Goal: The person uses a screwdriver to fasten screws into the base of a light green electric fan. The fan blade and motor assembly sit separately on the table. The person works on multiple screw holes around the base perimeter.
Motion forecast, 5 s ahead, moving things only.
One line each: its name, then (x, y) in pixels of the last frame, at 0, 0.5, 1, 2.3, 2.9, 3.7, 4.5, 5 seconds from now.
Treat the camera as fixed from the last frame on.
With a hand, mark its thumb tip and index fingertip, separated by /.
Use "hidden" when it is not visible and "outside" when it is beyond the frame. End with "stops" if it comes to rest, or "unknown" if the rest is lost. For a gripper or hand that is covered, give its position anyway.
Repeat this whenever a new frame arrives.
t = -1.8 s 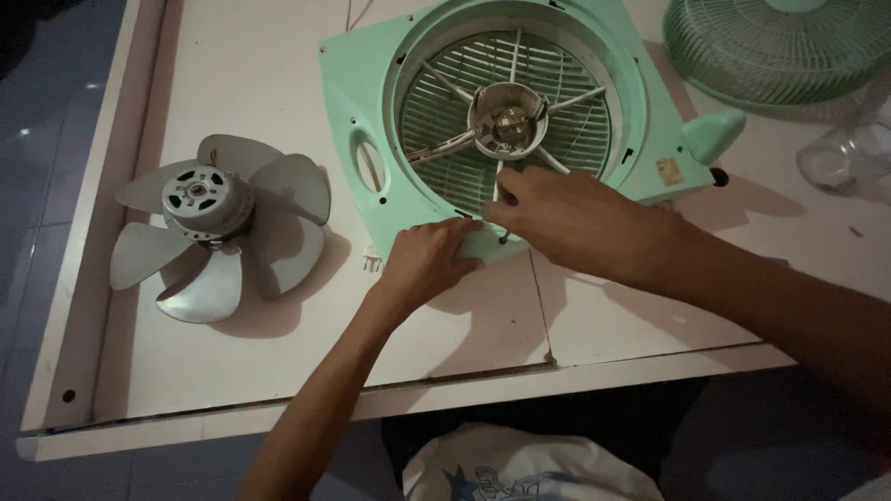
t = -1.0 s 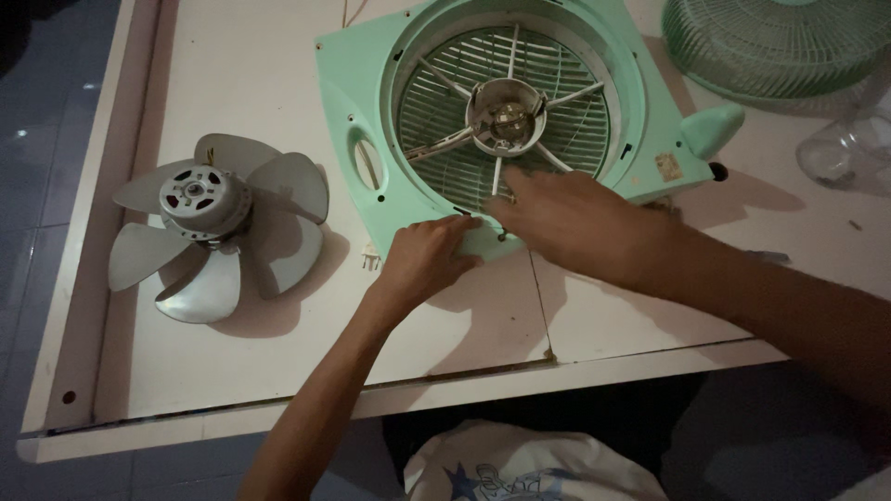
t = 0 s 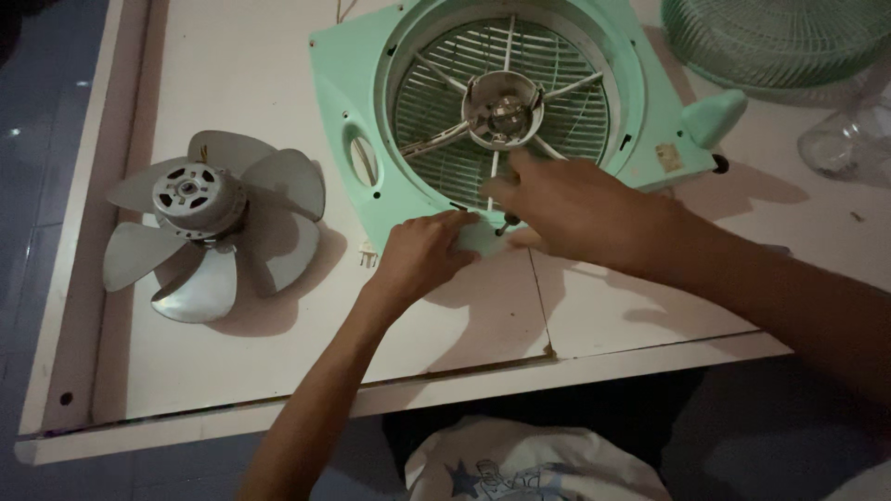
right hand: (507, 248)/(499, 199) (510, 230)/(535, 221) (508, 242)/(520, 236) (500, 251)/(489, 224) (529, 234)/(512, 230) (517, 239)/(527, 223) (523, 239)/(529, 230) (498, 221)/(547, 219)

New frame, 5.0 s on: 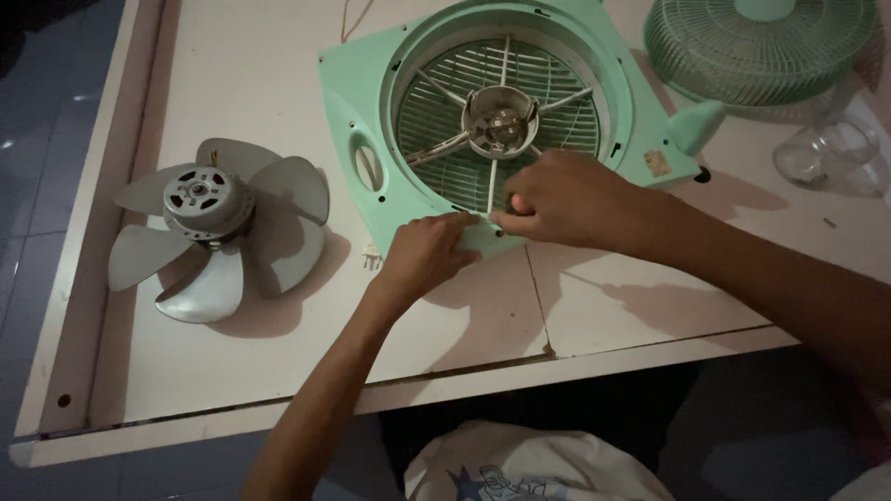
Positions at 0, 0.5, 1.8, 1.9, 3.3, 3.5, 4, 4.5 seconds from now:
black screwdriver with orange cap: (517, 206) (511, 203) (513, 208) (514, 209) (521, 244) (530, 224) (497, 224) (436, 254)
left hand: (476, 260)/(476, 222) (474, 262)/(475, 223) (476, 262)/(476, 222) (477, 263)/(477, 221) (474, 262)/(475, 222) (476, 263)/(475, 222) (403, 266)/(399, 240) (414, 314)/(398, 302)
right hand: (501, 219)/(547, 217) (495, 217)/(539, 216) (500, 215)/(526, 213) (500, 217)/(525, 214) (512, 257)/(536, 245) (523, 236)/(537, 223) (495, 222)/(508, 212) (430, 253)/(445, 244)

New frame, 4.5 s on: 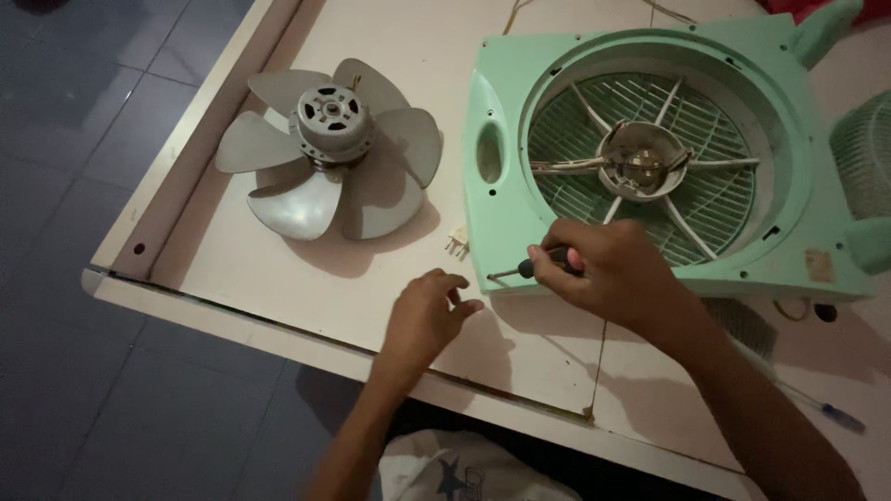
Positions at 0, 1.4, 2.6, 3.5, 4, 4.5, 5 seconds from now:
black screwdriver with orange cap: (539, 263) (500, 269) (488, 250) (507, 240) (513, 287) (490, 270) (485, 270)
left hand: (479, 307)/(468, 288) (481, 297)/(472, 265) (484, 296)/(480, 275) (478, 296)/(483, 255) (473, 300)/(480, 261) (475, 296)/(468, 279) (476, 293)/(467, 280)
right hand: (535, 260)/(552, 257) (482, 280)/(488, 265) (451, 254)/(472, 264) (483, 221)/(499, 242) (485, 272)/(500, 290) (459, 269)/(470, 277) (450, 270)/(468, 276)

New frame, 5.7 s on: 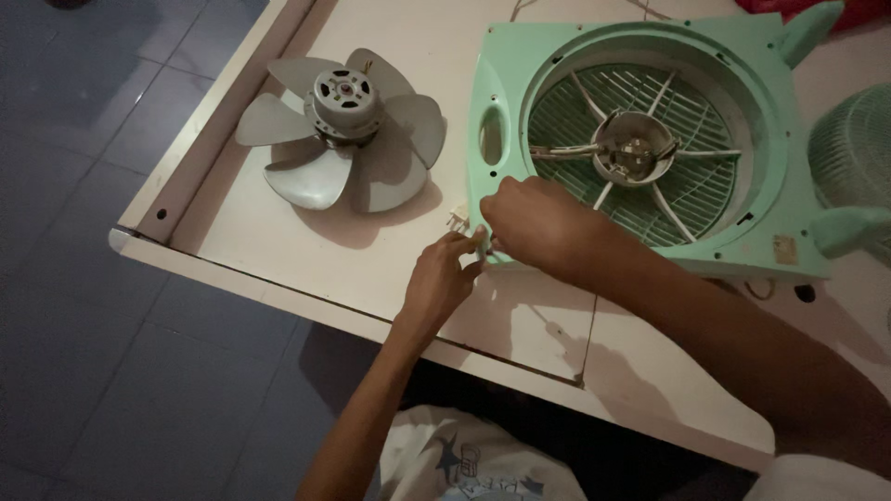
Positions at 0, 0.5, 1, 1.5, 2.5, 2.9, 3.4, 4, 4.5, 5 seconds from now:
black screwdriver with orange cap: (491, 241) (489, 245) hidden hidden hidden hidden (492, 245) (502, 241) (512, 237) (502, 234)
left hand: (480, 267)/(485, 233) (485, 267)/(482, 247) (484, 269)/(482, 244) (484, 267)/(481, 250) (485, 266)/(481, 253) (483, 267)/(480, 252) (483, 266)/(485, 249) (492, 257)/(495, 245) stops
right hand: (497, 246)/(511, 225) (502, 241)/(500, 234) (494, 245)/(506, 240) (497, 255)/(485, 239) (484, 248)/(488, 241) (490, 244)/(502, 243) (489, 242)/(518, 237) (508, 250)/(513, 242) (500, 218)/(497, 229) (477, 212)/(483, 246)

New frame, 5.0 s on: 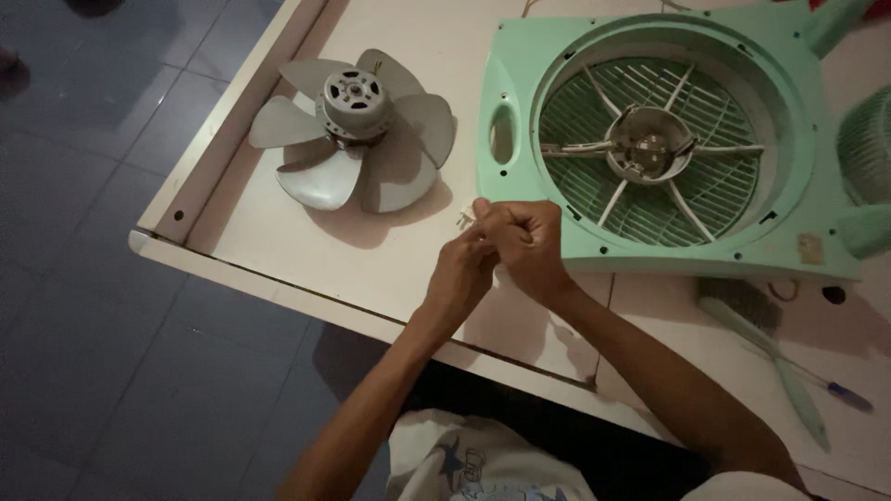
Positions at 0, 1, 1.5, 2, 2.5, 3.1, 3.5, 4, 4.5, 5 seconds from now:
left hand: (500, 252)/(507, 243) (486, 274)/(477, 254) (485, 275)/(485, 253) (485, 275)/(475, 254) (487, 273)/(478, 253) (486, 274)/(478, 252) (484, 275)/(475, 255) (483, 274)/(475, 254) (484, 270)/(473, 249) (479, 277)/(470, 253)
right hand: (481, 209)/(488, 244) (489, 255)/(491, 239) (483, 252)/(506, 213) (506, 247)/(480, 230) (515, 236)/(521, 232) (478, 248)/(499, 233) (511, 247)/(510, 236) (478, 243)/(505, 210) (515, 251)/(491, 235) (509, 251)/(516, 250)

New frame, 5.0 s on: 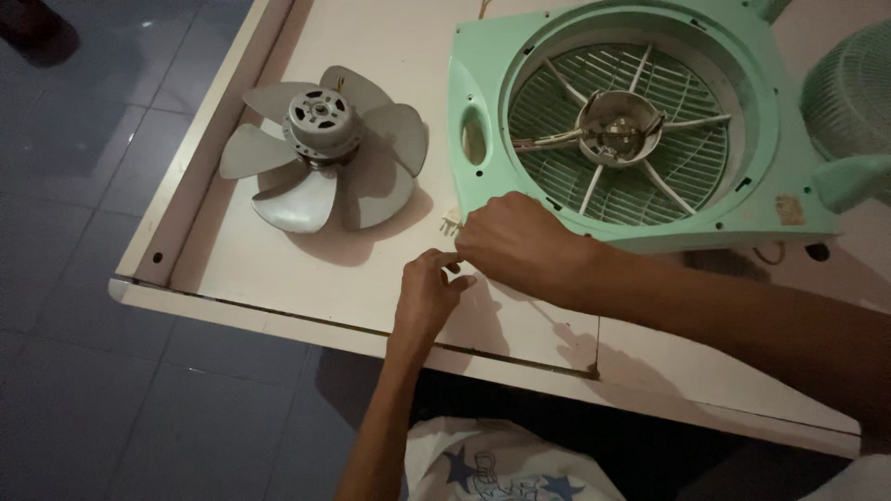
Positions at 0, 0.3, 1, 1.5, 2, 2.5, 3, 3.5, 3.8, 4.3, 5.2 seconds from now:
right hand: (498, 253)/(506, 252) (494, 250)/(482, 246) (492, 247)/(471, 242) (511, 243)/(519, 242) (479, 247)/(516, 236) (483, 273)/(460, 242) (502, 257)/(461, 227) (504, 238)/(505, 231) (486, 252)/(468, 227) (494, 255)/(463, 233) (502, 244)/(496, 228)

